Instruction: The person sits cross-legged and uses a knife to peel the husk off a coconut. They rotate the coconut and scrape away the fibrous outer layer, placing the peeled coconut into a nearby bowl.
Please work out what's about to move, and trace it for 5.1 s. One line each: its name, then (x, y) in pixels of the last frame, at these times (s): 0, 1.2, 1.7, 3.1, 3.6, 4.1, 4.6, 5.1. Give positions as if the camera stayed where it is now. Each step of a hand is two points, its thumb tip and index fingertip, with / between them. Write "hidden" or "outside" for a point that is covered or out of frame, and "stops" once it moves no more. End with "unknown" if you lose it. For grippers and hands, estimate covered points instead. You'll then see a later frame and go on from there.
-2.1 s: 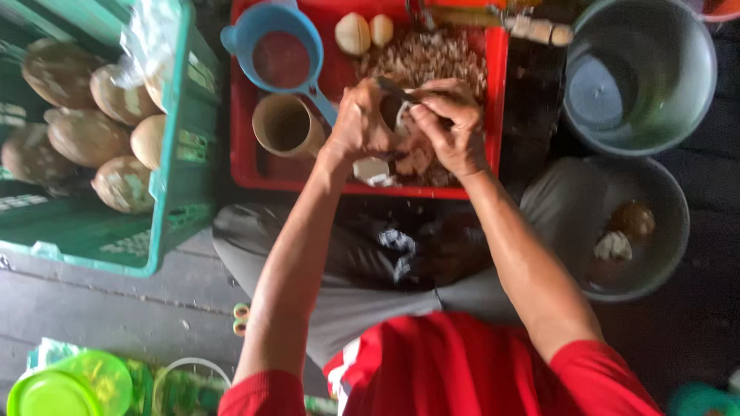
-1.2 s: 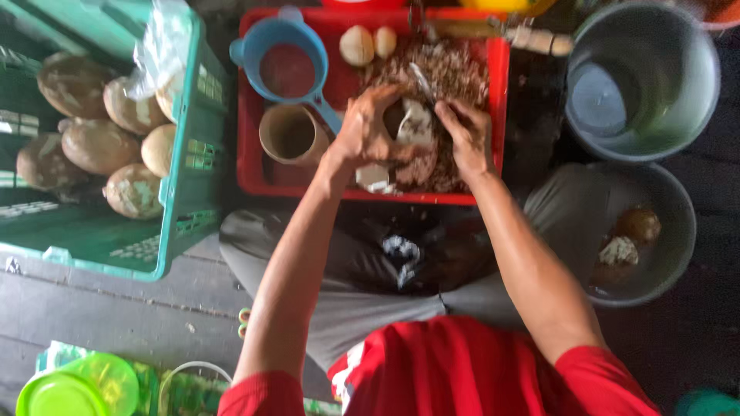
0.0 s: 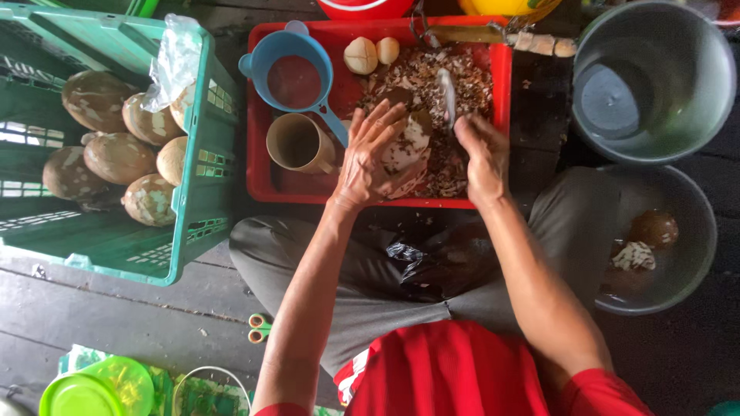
partly peeled brown coconut: (400, 139) (399, 141) (399, 136) (391, 154) (394, 142) (398, 135) (388, 146) (403, 142)
small metal peeling knife: (447, 97) (396, 97) (404, 87) (400, 123) (399, 111) (436, 77) (413, 103) (405, 105)
left hand: (421, 166)/(408, 118) (417, 160)/(404, 126) (417, 156)/(405, 120) (413, 158)/(405, 123) (418, 151)/(407, 112) (413, 152)/(398, 115) (392, 159)/(383, 111) (412, 147)/(394, 110)
right hand: (453, 127)/(445, 131) (406, 121)/(410, 120) (415, 122)/(413, 122) (417, 122)/(414, 117) (420, 112)/(418, 106) (444, 105)/(436, 105) (431, 125)/(425, 126) (416, 120)/(418, 122)

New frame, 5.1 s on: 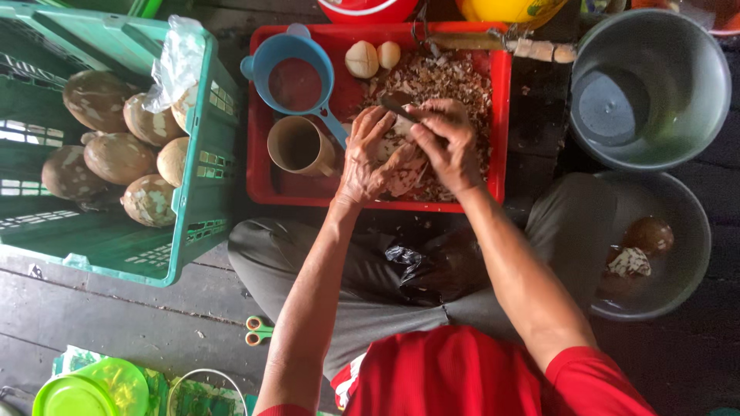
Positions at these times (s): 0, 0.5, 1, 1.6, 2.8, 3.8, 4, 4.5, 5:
partly peeled brown coconut: (399, 147) (397, 150) (391, 158) (396, 147) (390, 148) (402, 141) (380, 133) (391, 135) (383, 142)
small metal peeling knife: (400, 110) (408, 109) (393, 114) (412, 98) (424, 119) (439, 121) (439, 113) (435, 208) (378, 137)
left hand: (407, 151)/(389, 114) (403, 156)/(392, 116) (396, 157)/(385, 121) (401, 155)/(393, 115) (398, 191)/(353, 164) (438, 97)/(422, 55) (387, 150)/(313, 116) (412, 171)/(356, 102) (413, 161)/(369, 91)
right hand: (411, 124)/(413, 127) (416, 113)/(413, 110) (392, 108)/(393, 106) (408, 122)/(406, 127) (426, 149)/(423, 138) (430, 153)/(440, 136) (432, 147)/(442, 129) (431, 171)/(425, 176) (406, 144)/(408, 139)

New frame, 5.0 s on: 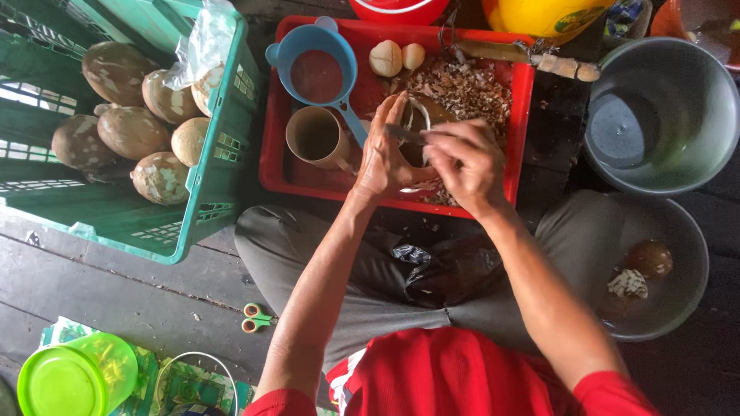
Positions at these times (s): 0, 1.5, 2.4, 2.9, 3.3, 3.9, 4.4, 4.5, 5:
partly peeled brown coconut: (409, 141) (417, 142) (416, 149) (416, 151) (420, 144) (414, 143) (412, 139) (417, 142) (426, 148)
small metal peeling knife: (407, 135) (419, 105) (415, 125) (409, 134) (426, 110) (406, 131) (402, 120) (424, 98) (439, 111)
left hand: (436, 163)/(402, 90) (441, 153)/(396, 93) (438, 167)/(422, 98) (442, 170)/(417, 99) (439, 165)/(418, 105) (442, 161)/(417, 96) (435, 153)/(414, 94) (436, 158)/(411, 100) (439, 177)/(410, 107)
right hand: (434, 145)/(436, 141) (424, 117)/(423, 112) (432, 126)/(434, 129) (444, 136)/(441, 138) (434, 129)/(430, 122) (436, 133)/(434, 122) (428, 130)/(427, 117) (431, 118)/(428, 111) (441, 137)/(438, 135)

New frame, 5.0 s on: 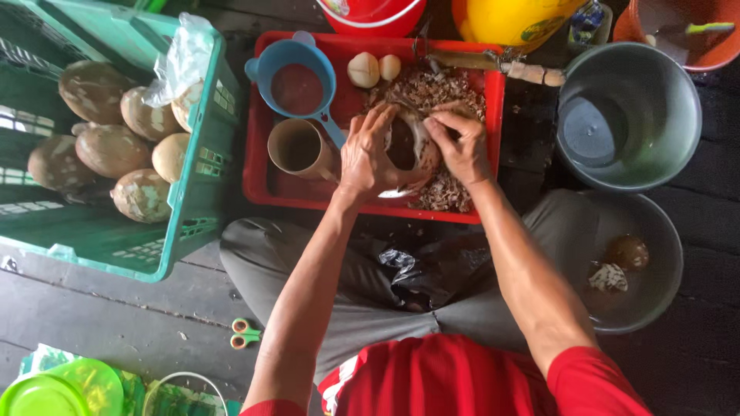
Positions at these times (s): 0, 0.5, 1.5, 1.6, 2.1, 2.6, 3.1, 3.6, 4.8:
small metal peeling knife: (415, 110) (430, 116) (421, 111) (411, 105) (423, 110) (409, 107) (406, 105) (411, 97) (429, 114)
left hand: (419, 175)/(387, 107) (416, 167)/(392, 103) (424, 173)/(390, 101) (424, 170)/(387, 102) (426, 170)/(393, 105) (428, 170)/(391, 108) (420, 160)/(386, 108) (424, 163)/(389, 104) (426, 173)/(399, 103)
right hand: (418, 135)/(416, 134) (425, 125)/(428, 115) (435, 130)/(430, 126) (430, 131)/(429, 121) (423, 124)/(425, 126) (416, 129)/(418, 124) (414, 128)/(413, 122) (417, 125)/(417, 127) (437, 128)/(433, 127)

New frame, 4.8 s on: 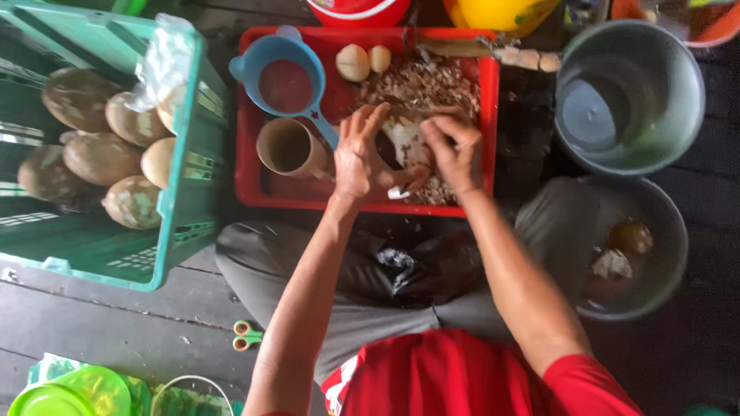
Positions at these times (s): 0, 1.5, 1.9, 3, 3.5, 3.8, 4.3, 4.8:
partly peeled brown coconut: (399, 147) (400, 153) (396, 149) (404, 165) (394, 156) (394, 159) (395, 163) (393, 155)
small metal peeling knife: (416, 114) (400, 110) (401, 134) (448, 119) (432, 131) (388, 147) (400, 126) (399, 130)
left hand: (416, 175)/(384, 106) (415, 162)/(390, 111) (416, 169)/(390, 111) (407, 191)/(403, 114) (425, 175)/(370, 105) (419, 166)/(370, 111) (424, 169)/(374, 112) (421, 162)/(372, 111)
right hand: (424, 128)/(421, 127) (412, 140)/(412, 140) (419, 138)/(418, 139) (452, 138)/(447, 137) (447, 155)/(443, 148) (415, 158)/(414, 152) (399, 125)/(398, 117) (399, 131)/(399, 129)

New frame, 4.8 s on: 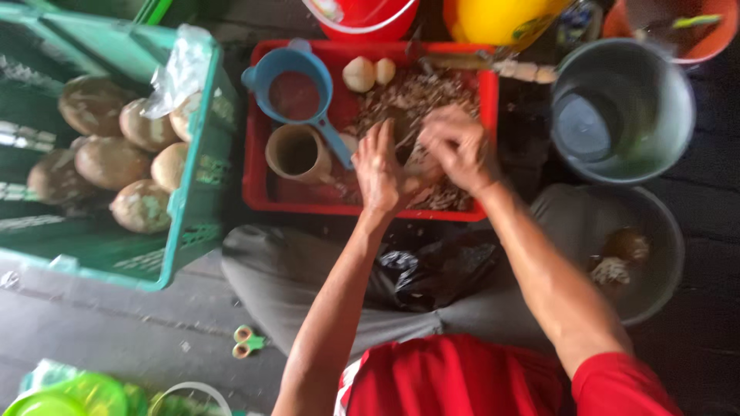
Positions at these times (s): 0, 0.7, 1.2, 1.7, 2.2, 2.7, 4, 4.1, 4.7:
partly peeled brown coconut: (407, 156) (415, 149) (420, 161) (419, 164) (411, 149) (409, 151) (424, 152) (408, 166) (416, 158)
small metal peeling knife: (416, 131) (429, 111) (438, 115) (442, 123) (416, 123) (415, 125) (434, 115) (423, 112) (438, 130)
left hand: (434, 164)/(389, 112) (429, 163)/(387, 109) (428, 184)/(403, 117) (438, 191)/(408, 115) (434, 171)/(401, 114) (432, 171)/(402, 116) (435, 182)/(402, 117) (433, 176)/(399, 113) (435, 183)/(420, 110)
right hand: (417, 132)/(416, 130) (429, 132)/(428, 126) (447, 132)/(443, 130) (454, 144)/(449, 140) (421, 134)/(422, 125) (423, 134)/(424, 127) (436, 127)/(433, 123) (447, 124)/(442, 123) (448, 144)/(444, 135)

